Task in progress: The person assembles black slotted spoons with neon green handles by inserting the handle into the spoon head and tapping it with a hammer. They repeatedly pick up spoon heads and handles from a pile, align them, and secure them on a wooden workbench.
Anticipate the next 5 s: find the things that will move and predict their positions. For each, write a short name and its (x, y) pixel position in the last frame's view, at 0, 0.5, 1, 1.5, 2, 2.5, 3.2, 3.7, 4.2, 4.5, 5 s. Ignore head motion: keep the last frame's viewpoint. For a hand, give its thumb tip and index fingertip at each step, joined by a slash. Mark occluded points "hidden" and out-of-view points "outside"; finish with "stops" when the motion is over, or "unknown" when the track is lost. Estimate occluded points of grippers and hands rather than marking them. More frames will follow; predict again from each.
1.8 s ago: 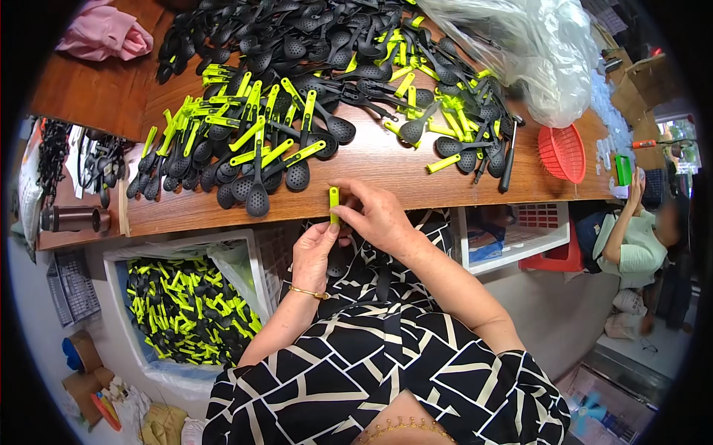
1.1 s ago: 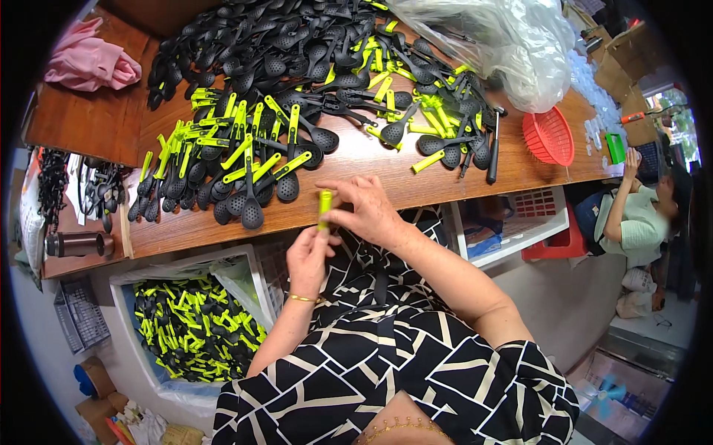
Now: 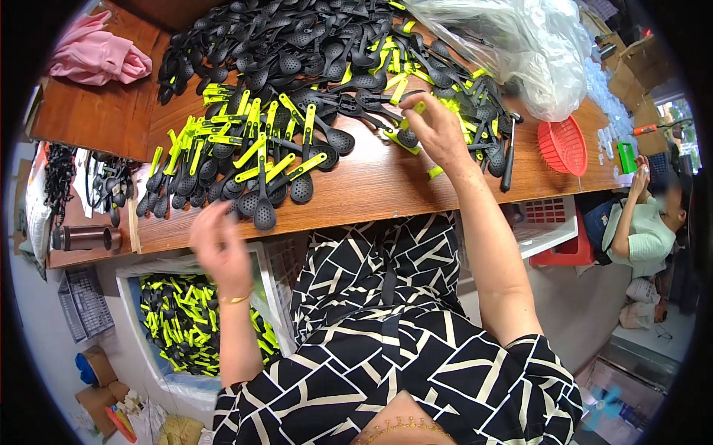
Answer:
black slotted spoon with green handle: (308, 138) (312, 125) (333, 152) (323, 133) (326, 148) (349, 148) (343, 171) (325, 233) (250, 294) hidden hidden
black slotted spoon head: (335, 137) (335, 137) (359, 153) (365, 174) stops
neon green handle piece: (416, 110) (404, 168) (411, 166) (416, 162) (406, 164) (373, 125) (377, 157) (362, 211) (253, 280) hidden hidden
left hand: (229, 217)/(227, 204) (318, 141)/(327, 134) (380, 194)/(376, 175) (348, 158)/(336, 140) (331, 154)/(322, 144) (354, 151)/(359, 138) (351, 179)/(344, 162) (337, 234)/(330, 215) (250, 296)/(246, 290) (252, 360)/(252, 365) (189, 272)/(182, 266)
right hand: (408, 114)/(406, 109) (396, 173)/(393, 159) (404, 166)/(404, 157) (411, 161)/(412, 148) (401, 165)/(403, 146) (364, 131)/(364, 102) (367, 167)/(373, 148) (352, 225)/(354, 207) (343, 233)/(336, 201) (411, 144)/(413, 138) (417, 144)/(416, 138)

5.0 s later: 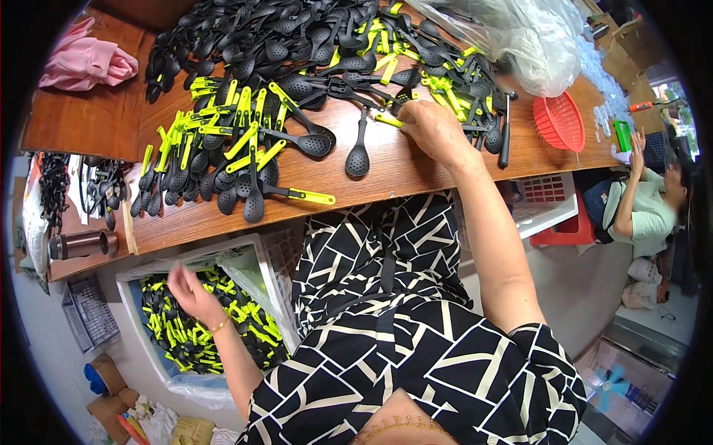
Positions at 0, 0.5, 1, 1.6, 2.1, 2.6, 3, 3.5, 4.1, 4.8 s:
black slotted spoon head: (358, 154) (360, 138) (385, 145) (379, 167) (371, 178) (346, 255) (348, 247) (343, 252) (353, 234) (348, 238)
neon green handle piece: (389, 120) (401, 115) (419, 121) (395, 158) (392, 172) (348, 198) (343, 184) (346, 192) (351, 172) (354, 177)
left hand: (186, 271)/(179, 265) (373, 164)/(368, 148) (383, 151)/(383, 138) (386, 174)/(382, 164) (381, 184)/(379, 170) (351, 225)/(351, 217) (350, 216)/(355, 217) (349, 220)/(350, 213) (356, 199)/(357, 190) (355, 205)/(356, 195)
right hand: (408, 124)/(406, 118) (403, 124)/(393, 109) (427, 125)/(426, 112) (421, 166)/(401, 153) (417, 172)/(399, 165) (348, 206)/(344, 181) (343, 207)/(346, 164) (376, 162)/(376, 136) (446, 83)/(444, 76) (436, 77)/(432, 72)

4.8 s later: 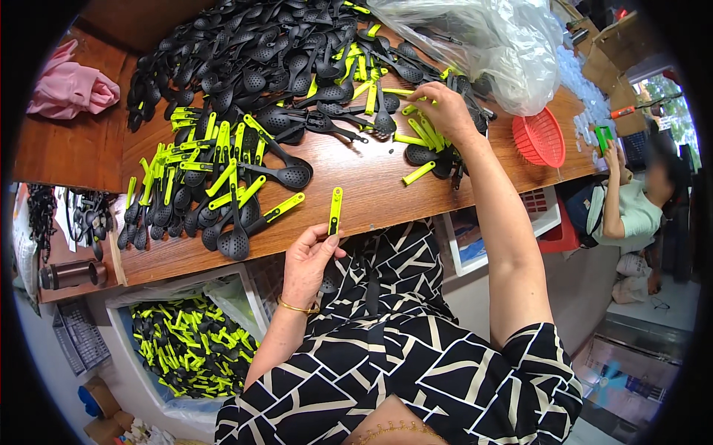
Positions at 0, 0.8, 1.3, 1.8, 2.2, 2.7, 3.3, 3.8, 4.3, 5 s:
black slotted spoon head: (331, 270) (335, 266) (345, 262) (342, 269) (335, 288) (328, 283) (231, 342) hidden hidden hidden
black slotted spoon head: hidden hidden hidden hidden hidden hidden hidden hidden (339, 134) (381, 177)
neon green handle piece: (401, 92) (403, 116) (348, 199) (343, 209) (329, 231) (324, 234) (233, 313) hidden hidden hidden
neon green handle piece: (419, 172) (419, 172) (419, 172) (419, 172) (419, 172) (419, 172) (419, 172) (412, 178) (382, 193) (404, 182)
left hand: (337, 237)/(338, 227) (336, 231)/(336, 222) (346, 226)/(346, 212) (344, 227)/(347, 220) (332, 249)/(334, 243) (326, 254)/(329, 248) (234, 327)/(229, 323) (196, 345)/(187, 351) (334, 133)/(345, 116) (377, 185)/(385, 171)
right hand: (415, 103)/(411, 97) (419, 100)/(412, 93) (351, 181)/(344, 175) (345, 194)/(342, 184) (328, 235)/(326, 214) (322, 245)/(321, 225) (409, 172)/(407, 163) (418, 179)/(414, 171) (388, 195)/(385, 188) (416, 177)/(411, 169)

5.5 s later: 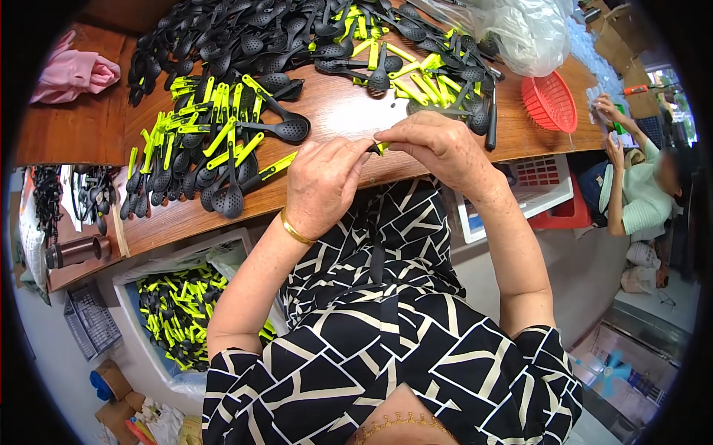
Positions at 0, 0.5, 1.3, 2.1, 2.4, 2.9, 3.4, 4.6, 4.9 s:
black slotted spoon head: (370, 148) (366, 149) (338, 234) (334, 232) (334, 236) (339, 210) (331, 210) (330, 237) (321, 223)
neon green handle piece: (382, 147) (385, 142) (321, 169) (330, 178) (330, 182) (334, 172) (329, 180) (297, 183) (310, 186)
left hand: (364, 157)/(368, 142) (359, 160)/(364, 146) (335, 202)/(343, 202) (333, 208)/(334, 199) (334, 212)/(335, 204) (339, 211)/(341, 202) (337, 211)/(332, 201) (325, 208)/(332, 208) (325, 208)/(323, 198)
right hand: (396, 146)/(386, 133) (388, 148)/(385, 135) (342, 195)/(332, 186) (347, 185)/(345, 169) (366, 162)/(370, 152) (342, 170)/(339, 163) (345, 172)/(341, 170) (318, 196)/(318, 166) (321, 194)/(325, 180)

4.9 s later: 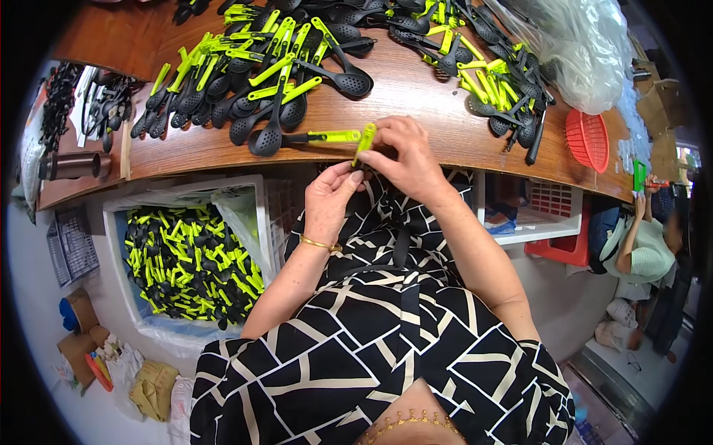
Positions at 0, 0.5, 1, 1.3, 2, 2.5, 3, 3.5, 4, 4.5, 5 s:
black slotted spoon with green handle: (308, 137) (308, 137) (308, 137) (308, 137) (300, 150) (294, 161) (305, 158) (345, 170) (375, 165) (377, 168) (361, 180)
black slotted spoon head: (353, 187) (365, 173) (352, 184) (344, 193) (336, 202) (332, 192) (362, 151) (392, 112) stops
neon green handle piece: (364, 144) (389, 156) (386, 160) (374, 175) (347, 138) (352, 140) (398, 109) (440, 84) (425, 68) stops
neon green handle piece: hidden hidden hidden hidden hidden hidden hidden hidden (469, 81) (387, 156) (379, 155)
left hand: (360, 173)/(359, 163) (365, 182)/(366, 167) (366, 186)/(364, 170) (358, 195)/(356, 181) (347, 171)/(351, 166) (346, 170)/(353, 168) (345, 172)/(341, 170) (342, 168)/(345, 167) (366, 169)/(369, 155) (377, 174)/(378, 158) (367, 182)/(369, 175)
right hand: (364, 157)/(370, 144) (384, 157)/(388, 150) (383, 165)/(385, 158) (371, 181)/(375, 172) (347, 163)/(363, 137) (351, 159)/(370, 135) (300, 162)/(314, 154) (436, 77)/(432, 94) (474, 88)/(481, 85) (403, 157)/(395, 144) (382, 159)/(388, 125)

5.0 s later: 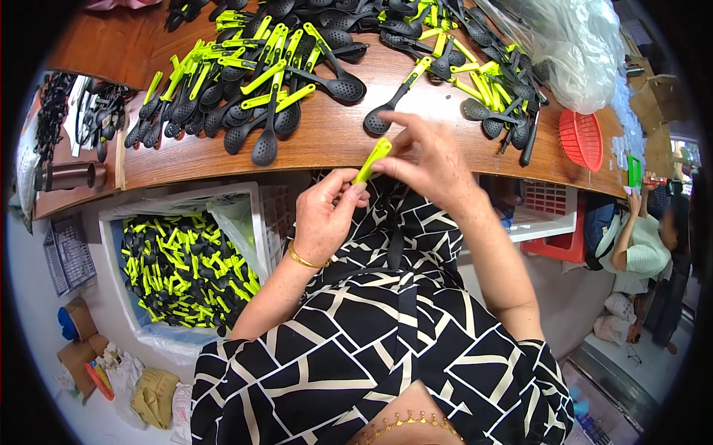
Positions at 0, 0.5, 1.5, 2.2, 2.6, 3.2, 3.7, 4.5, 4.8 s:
black slotted spoon with green handle: (356, 187) (247, 232) hidden hidden hidden hidden hidden hidden hidden
black slotted spoon head: (382, 113) (382, 113) (377, 179) (366, 177) (370, 175) (378, 187) (366, 197) (246, 263) (223, 329)
neon green handle piece: (417, 72) (417, 72) (404, 121) (392, 118) (394, 115) (388, 121) (377, 127) hidden hidden
neon green handle piece: (373, 160) (246, 213) hidden hidden hidden hidden hidden hidden hidden
neon green handle piece: hidden hidden hidden hidden (460, 41) (397, 117) (382, 126) (249, 231) hidden
left hand: (362, 187)/(364, 180) (248, 233)/(246, 224) (397, 146)/(403, 139) (386, 140)/(390, 134) (390, 138)/(392, 131) (388, 147)/(394, 139) (376, 148)/(384, 148) (249, 248)/(246, 240) (240, 310)/(240, 314)
right hand: (377, 164)/(382, 130) (365, 175)/(359, 151) (418, 139)/(406, 117) (466, 70)/(466, 61) (460, 70)/(461, 63) (392, 127)/(394, 93) (379, 137)/(383, 103) (388, 131)/(380, 121) (444, 75)/(444, 62)

